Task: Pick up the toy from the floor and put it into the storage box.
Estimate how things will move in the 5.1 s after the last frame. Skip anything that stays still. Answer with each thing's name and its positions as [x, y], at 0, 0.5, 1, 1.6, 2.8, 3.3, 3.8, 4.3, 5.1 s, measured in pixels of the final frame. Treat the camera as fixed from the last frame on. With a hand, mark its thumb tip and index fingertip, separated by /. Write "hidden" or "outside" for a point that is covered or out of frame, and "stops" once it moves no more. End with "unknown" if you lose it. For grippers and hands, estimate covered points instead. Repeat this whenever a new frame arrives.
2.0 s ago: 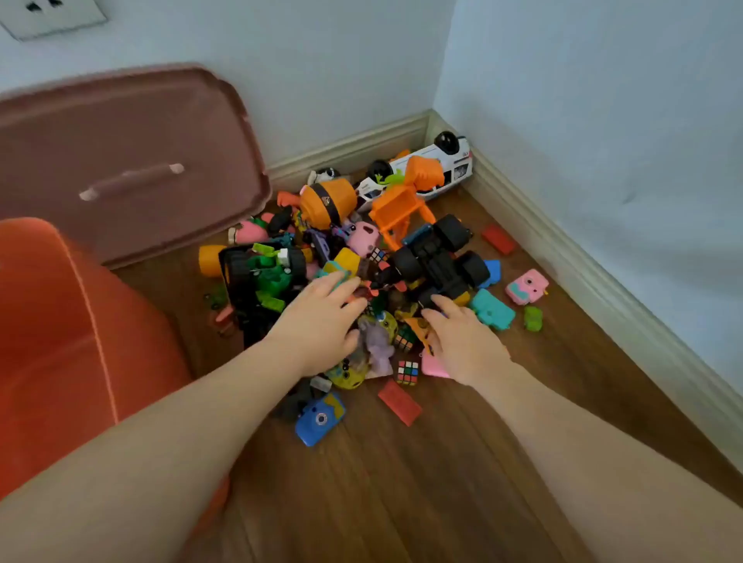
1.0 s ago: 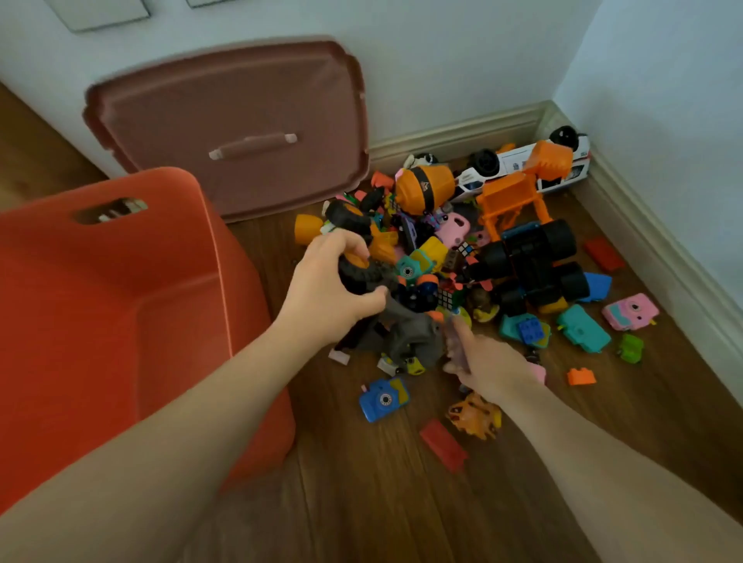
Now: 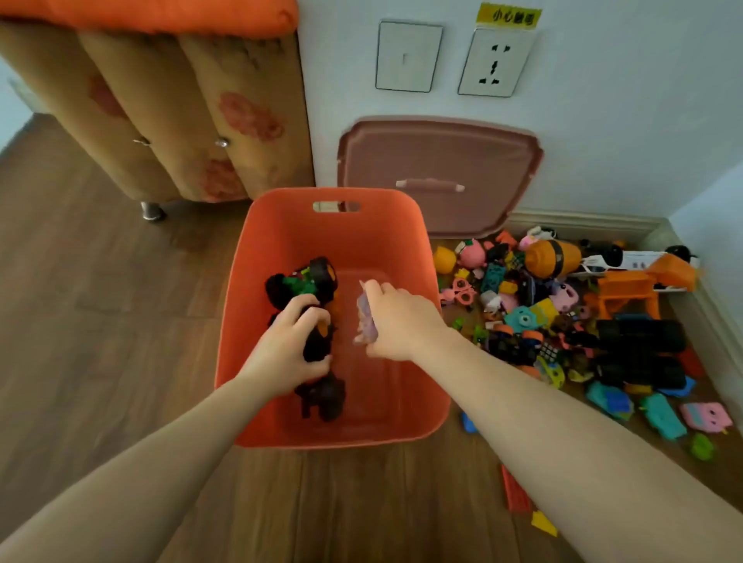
yellow and black toy loader: [309, 325] [327, 306] [339, 294] [355, 308] stops
pale purple toy figure: [367, 318] [375, 321] [386, 328] stops
bunch of tiny black and yellow figures: hidden hidden hidden [473, 362] [473, 362] [473, 362] [463, 342] [507, 361] [362, 296]
left hand: [326, 362]/[326, 326] [344, 358]/[379, 323] [360, 366]/[346, 288] [484, 297]/[494, 278] [447, 364]/[453, 340] [442, 352]/[436, 329] [453, 388]/[438, 349] [492, 336]/[490, 348] [325, 290]/[323, 287]
right hand: [362, 341]/[365, 287] [387, 313]/[377, 305] [421, 288]/[419, 253] [507, 363]/[503, 330] [477, 390]/[476, 338] [508, 370]/[510, 358] [480, 364]/[479, 319] [515, 346]/[512, 340] [386, 275]/[388, 268]

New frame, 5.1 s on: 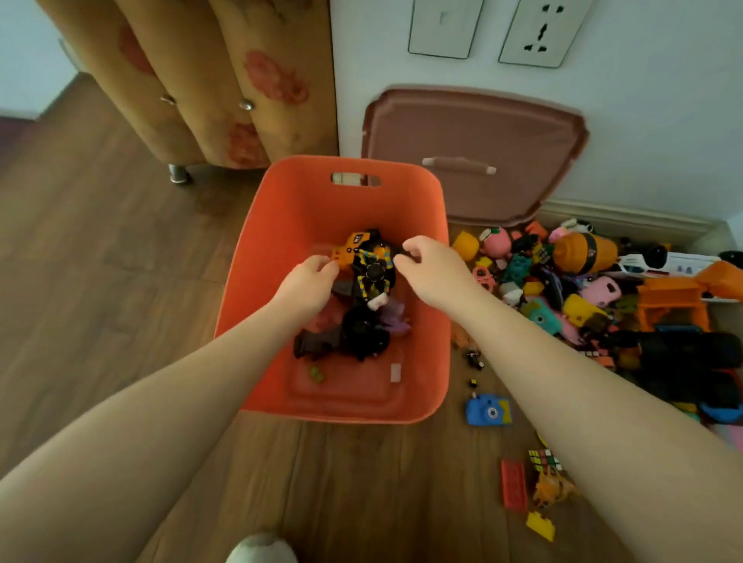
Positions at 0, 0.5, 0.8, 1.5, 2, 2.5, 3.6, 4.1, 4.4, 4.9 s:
bunch of tiny black and yellow figures: [374, 274] [388, 290] stops
bunch of small green and black toy pieces: hidden hidden hidden [449, 347] [453, 368] [474, 334] [324, 298] [305, 296] stops
green leaf-shaped piece: [487, 325] [487, 325] [487, 325] hidden hidden hidden [380, 323] [396, 351] stops
left hand: [334, 263]/[334, 261] [499, 300]/[512, 279] [471, 344]/[475, 297] [474, 346]/[465, 328] [485, 375]/[474, 352] [503, 321]/[498, 324] [342, 275]/[316, 260] [528, 370]/[525, 349] [507, 425]/[499, 368] [483, 418]/[479, 383]
right hand: [397, 253]/[400, 246] [514, 341]/[496, 319] [506, 343]/[495, 306] [520, 341]/[516, 333] [531, 352]/[533, 341] [502, 348]/[493, 322] [409, 262]/[398, 248] [549, 365]/[535, 359] [557, 386]/[540, 362] [526, 368]/[513, 350]

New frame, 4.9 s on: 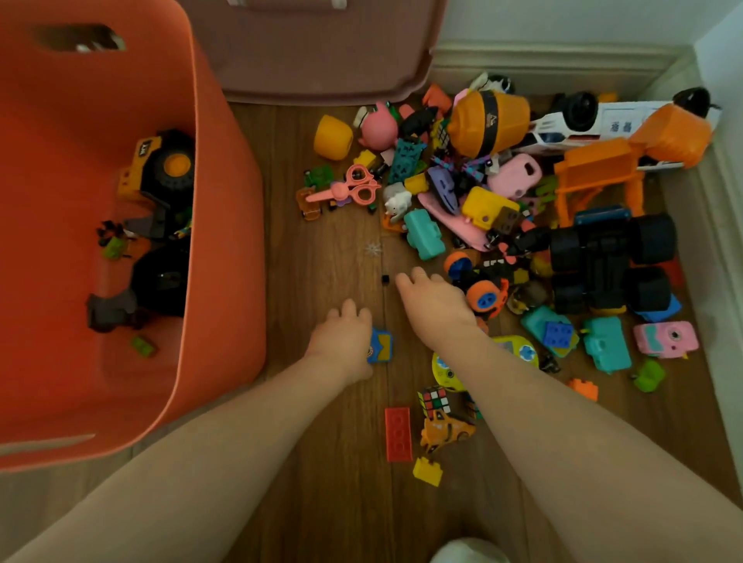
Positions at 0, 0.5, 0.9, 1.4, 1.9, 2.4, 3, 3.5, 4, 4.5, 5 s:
blue toy camera: [378, 346] [343, 284] [354, 284] [256, 214] [79, 239] [103, 265] stops
red and yellow building bricks: [405, 442] [405, 442] [405, 442] [405, 442] [405, 442] [405, 442] [403, 444] [446, 464] [432, 428] [1, 161] [17, 202]
orange toy animal and mini puzzle cube: [442, 423] [442, 423] [442, 423] [442, 423] [442, 423] [442, 423] [426, 423] [531, 411] [485, 399] [141, 162] hidden
green-faced mini puzzle cube: [484, 400] [484, 400] [484, 400] [484, 400] [484, 400] [484, 400] [498, 417] [511, 431] stops
left hand: [364, 363]/[363, 321] [364, 293]/[340, 295] [373, 289]/[354, 289] [210, 217]/[221, 216] [52, 207]/[64, 195] [391, 400]/[407, 370] [397, 443]/[410, 402] [442, 492]/[469, 426] [438, 455]/[421, 436] [87, 163]/[69, 181] [17, 200]/[30, 164]
right hand: [418, 294]/[405, 273] [410, 285]/[402, 268] [380, 301]/[370, 287] [245, 172]/[226, 160] [99, 188]/[90, 186] [452, 326]/[438, 337] [414, 428]/[413, 375] [517, 395]/[526, 384] [469, 380]/[479, 376] [107, 89]/[96, 104] [112, 174]/[119, 150]

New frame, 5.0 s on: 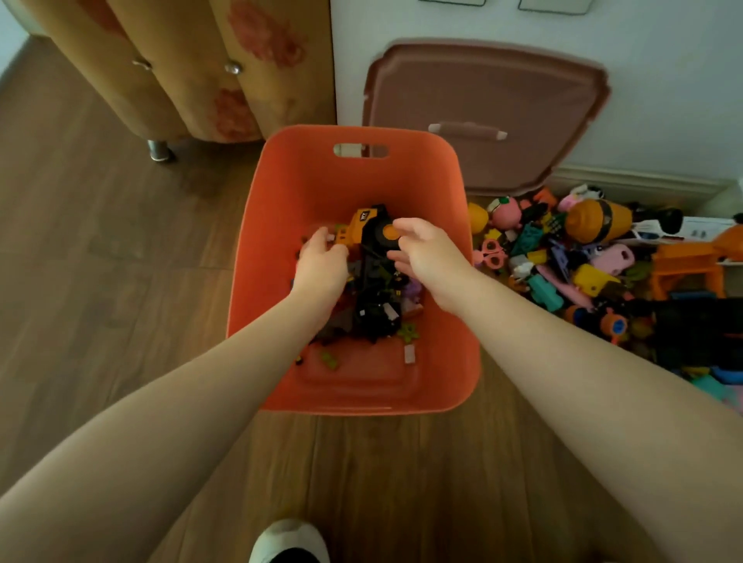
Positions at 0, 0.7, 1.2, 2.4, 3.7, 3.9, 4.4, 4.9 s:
red and yellow building bricks: [400, 251] [372, 275] hidden hidden hidden hidden hidden hidden
yellow handheld water game: [596, 397] [596, 397] [616, 395] [603, 440] [330, 281] [312, 291] stops
pink toy camera: [643, 459] [643, 459] [643, 459] [693, 461] [362, 271] [316, 245] stops
small orange brick: [698, 439] [698, 439] [699, 426] hidden [363, 246] hidden hidden hidden
left hand: [340, 246]/[331, 222] [608, 389]/[602, 363] [632, 407]/[647, 396] [621, 472]/[621, 405] [348, 244]/[340, 248] [390, 253]/[390, 224] [589, 311]/[592, 281] [614, 376]/[630, 313]
right hand: [403, 236]/[392, 220] [663, 365]/[646, 367] [649, 455]/[659, 415] [701, 440]/[713, 426] [385, 227]/[391, 219] [418, 247]/[401, 235] [669, 313]/[651, 312] [713, 412]/[682, 388]

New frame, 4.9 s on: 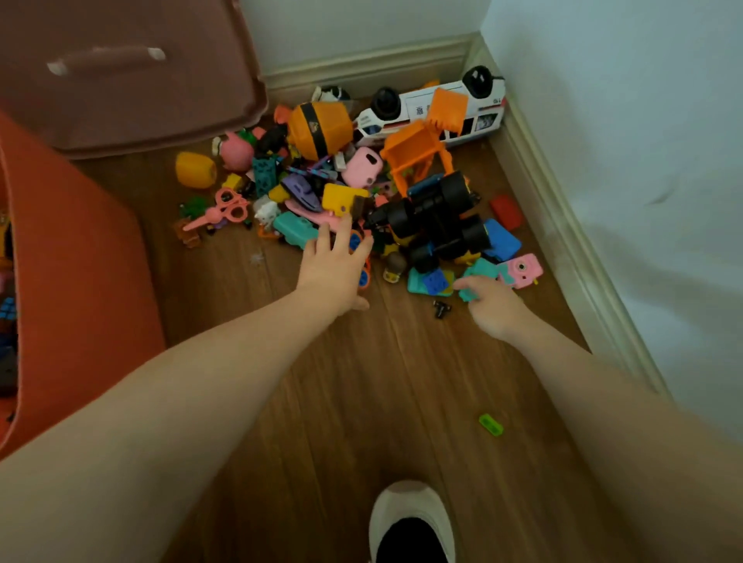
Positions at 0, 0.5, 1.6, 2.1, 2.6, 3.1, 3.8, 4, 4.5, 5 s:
monster truck with orange wheels: [359, 261] [355, 284] [336, 309] [132, 309] outside outside outside stops
teal toy camera with blue brick: [431, 282] [411, 294] [408, 293] [218, 156] [6, 236] outside stops
flat lime green brick: [491, 425] [491, 425] [491, 425] [491, 425] [491, 425] [491, 425] [491, 425] [491, 425] [485, 408] hidden
small lime green brick: hidden hidden hidden [285, 349] [285, 349] [285, 349] [285, 349] [301, 338] [327, 320] hidden
left hand: [369, 302]/[370, 227] [373, 299]/[393, 240] [353, 286]/[359, 266] unknown
right hand: [475, 301]/[454, 284] [407, 306]/[428, 251] [392, 296]/[401, 273] [149, 154]/[151, 160] outside outside [383, 279]/[369, 279] [477, 332]/[467, 330] [482, 412]/[479, 404] [490, 278]/[506, 265]

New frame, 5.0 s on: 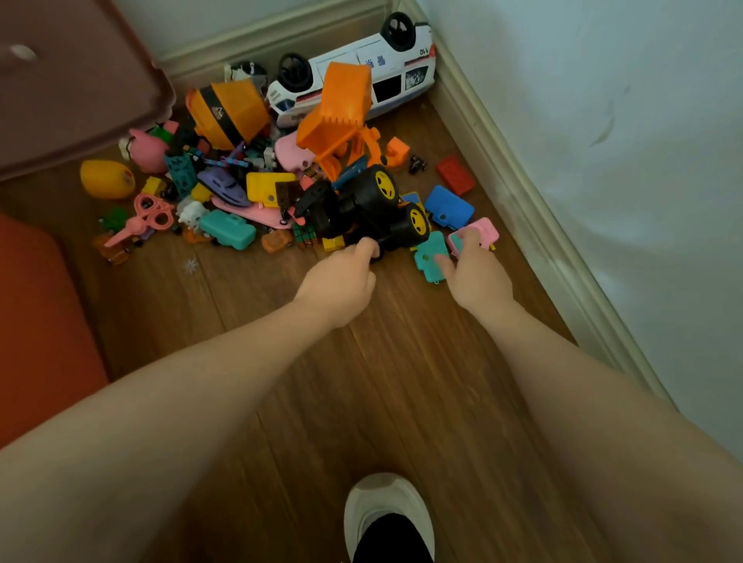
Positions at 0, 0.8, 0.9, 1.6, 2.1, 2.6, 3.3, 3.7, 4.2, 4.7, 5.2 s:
orange excavator with yellow wheels: [360, 176] [363, 190] [354, 200] [146, 248] outside outside outside outside outside outside outside
teal toy camera: [431, 257] [450, 252] [449, 242] [281, 174] outside outside outside outside outside outside outside
flat lime green brick: hidden hidden hidden [278, 228] outside hidden hidden hidden hidden hidden hidden
left hand: [368, 265]/[374, 245] [346, 234]/[331, 195] [341, 248]/[322, 207] [114, 316]/[100, 267] outside outside outside outside outside outside outside
right hand: [439, 251]/[456, 233] [431, 247]/[436, 256] [434, 231]/[438, 243] [288, 145]/[252, 191] outside outside outside outside outside outside outside

